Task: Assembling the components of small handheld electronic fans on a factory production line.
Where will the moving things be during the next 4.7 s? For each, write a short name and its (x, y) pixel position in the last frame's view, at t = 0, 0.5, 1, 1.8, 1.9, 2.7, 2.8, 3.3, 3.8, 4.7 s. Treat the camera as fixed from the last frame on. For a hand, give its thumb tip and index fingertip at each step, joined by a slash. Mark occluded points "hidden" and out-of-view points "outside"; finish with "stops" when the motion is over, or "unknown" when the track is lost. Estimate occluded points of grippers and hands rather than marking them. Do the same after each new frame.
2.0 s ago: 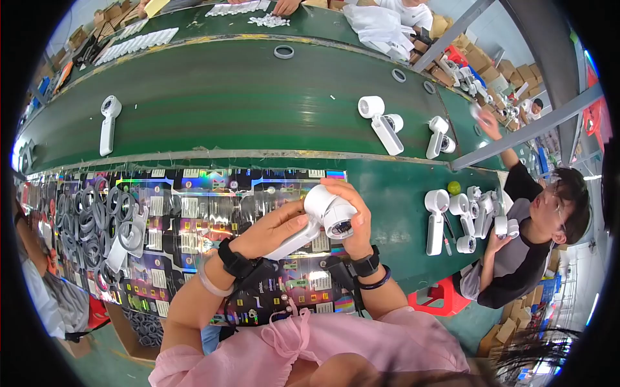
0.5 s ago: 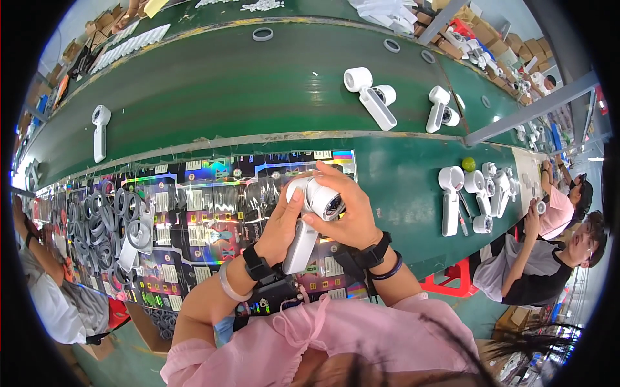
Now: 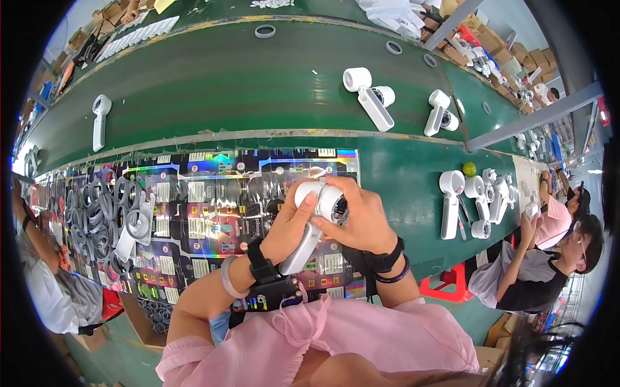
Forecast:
white handheld fan: (311, 222) (309, 225) (314, 227) (346, 206) (346, 205) (342, 195) (333, 197) (222, 107) (182, 90) (148, 100)
left hand: (310, 193)/(319, 184) (311, 196)/(319, 183) (329, 208)/(329, 198) (339, 235)/(332, 195) (338, 237)/(332, 196) (336, 226)/(335, 204) (328, 222)/(327, 202) (215, 118)/(213, 112) (194, 88)/(177, 95) (225, 41)/(224, 41)
right hand: (318, 220)/(331, 178) (344, 197)/(333, 164) (333, 184)/(315, 187) (378, 169)/(366, 165) (378, 169)/(366, 165) (392, 157)/(366, 149) (387, 158)/(361, 151) (365, 157)/(354, 152) (356, 172)/(356, 160) (357, 182)/(354, 174)

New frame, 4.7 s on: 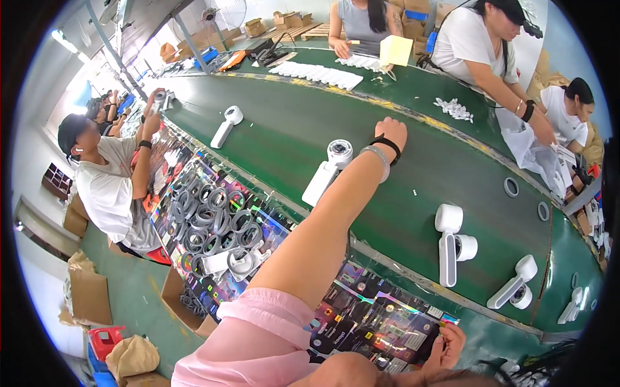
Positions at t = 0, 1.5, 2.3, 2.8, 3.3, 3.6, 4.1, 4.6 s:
white handheld fan: (450, 244) (450, 244) (423, 217) (382, 321) (398, 325) (397, 336) stops
left hand: (399, 133)/(398, 131) (256, 230)/(264, 212) (428, 233)/(423, 215) (383, 328)/(390, 310) (384, 343)/(396, 322) (382, 352)/(396, 327) (380, 356)/(391, 339) (379, 352)/(392, 329)
right hand: (439, 339)/(442, 331) (430, 330)/(431, 326) (427, 330)/(429, 327) (388, 358)/(422, 327) (404, 356)/(438, 334) (417, 367)/(438, 327) (434, 366)/(436, 323) (401, 371)/(434, 325)

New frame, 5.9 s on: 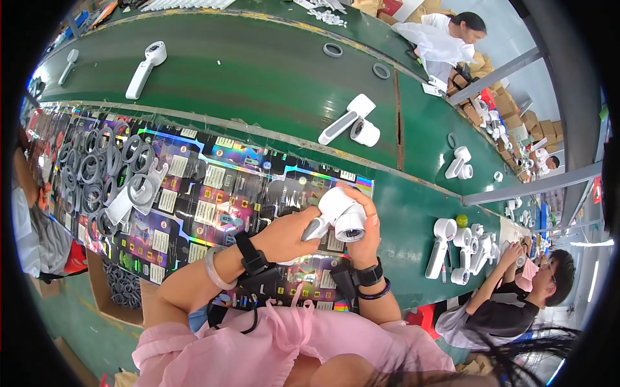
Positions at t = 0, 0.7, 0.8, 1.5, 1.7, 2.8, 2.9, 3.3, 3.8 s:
white handheld fan: (328, 216) (329, 219) (331, 221) (329, 226) (328, 228) (346, 219) (346, 220) (330, 193) (199, 62)
left hand: (317, 241)/(319, 221) (318, 245)/(315, 224) (316, 249)/(310, 230) (313, 253)/(310, 232) (314, 256)/(311, 235) (319, 253)/(324, 215) (321, 255)/(326, 214) (301, 224)/(301, 184) (193, 85)/(181, 76)
right hand: (378, 215)/(346, 191) (368, 214)/(349, 193) (363, 217)/(344, 196) (361, 223)/(335, 198) (360, 219)/(335, 200) (384, 192)/(367, 189) (383, 192)/(366, 189) (381, 195)/(359, 190) (365, 195)/(352, 197)

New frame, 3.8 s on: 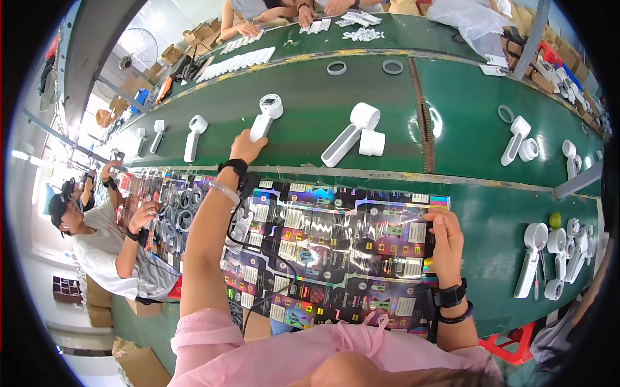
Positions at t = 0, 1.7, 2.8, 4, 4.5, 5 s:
white handheld fan: (265, 117) (224, 144) stops
white handheld fan: (354, 134) (354, 134) (354, 134) (396, 239) (401, 267) (403, 277)
left hand: (265, 139)/(254, 133) (471, 298)/(524, 363) (335, 191)/(326, 162) (395, 256)/(386, 220) (390, 281)/(399, 231) (393, 293)/(405, 251)
right hand: (440, 217)/(429, 220) (436, 216)/(431, 215) (418, 221)/(414, 217) (397, 238)/(436, 201) (429, 248)/(416, 220) (426, 225)/(411, 227)

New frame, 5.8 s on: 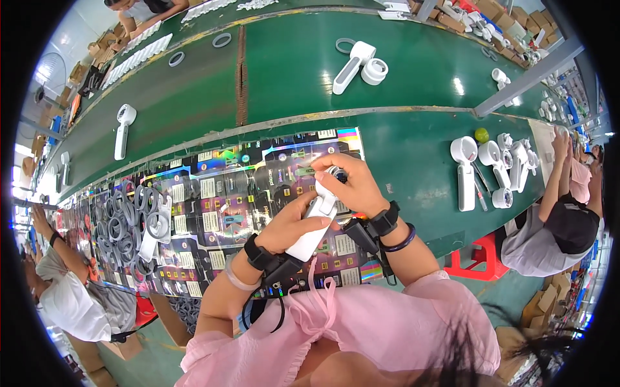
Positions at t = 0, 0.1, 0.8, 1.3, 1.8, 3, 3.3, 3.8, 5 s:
white handheld fan: (321, 211) (319, 211) (318, 208) (220, 145) (168, 129) (163, 130) (156, 136) (155, 138) (142, 121)
left hand: (329, 220)/(332, 197) (329, 220)/(332, 197) (324, 212)/(328, 199) (226, 148)/(222, 128) (174, 126)/(171, 131) (170, 127)/(157, 136) (163, 130)/(153, 141) (161, 131)/(152, 144) (146, 109)/(139, 121)
right hand: (322, 176)/(318, 167) (322, 176)/(318, 167) (340, 152)/(317, 151) (328, 160)/(321, 160) (323, 168)/(318, 166) (327, 169)/(321, 167) (325, 170)/(319, 167) (327, 170)/(321, 167) (338, 169)/(335, 169)

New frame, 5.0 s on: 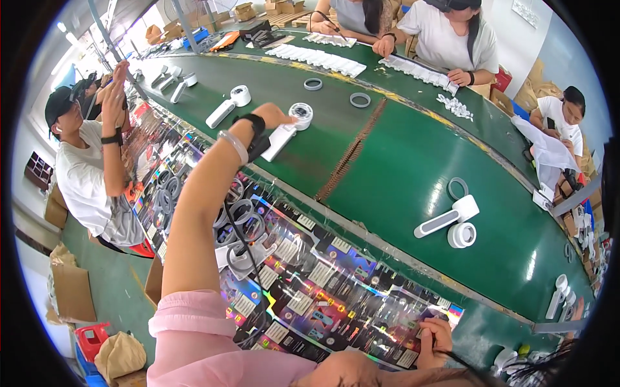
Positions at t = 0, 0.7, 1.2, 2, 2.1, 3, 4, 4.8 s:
white handheld fan: (287, 131) (253, 122) stops
white handheld fan: (450, 217) (450, 217) (450, 217) (450, 217) (450, 217) (402, 181) (397, 288) (397, 296)
gray plastic ring: (313, 84) (301, 79) (322, 80) hidden hidden hidden hidden hidden
left hand: (297, 121)/(280, 123) (319, 90)/(307, 77) (340, 95)/(327, 91) (216, 140)/(214, 133) (204, 165)/(201, 159) (382, 204)/(371, 169) (404, 333)/(399, 292) (389, 339)/(395, 298)
right hand: (426, 330)/(423, 327) (434, 343)/(430, 340) (432, 341)/(429, 339) (424, 329)/(421, 325) (425, 330)/(422, 325) (422, 322)/(420, 319) (405, 348)/(446, 310) (397, 350)/(429, 321)

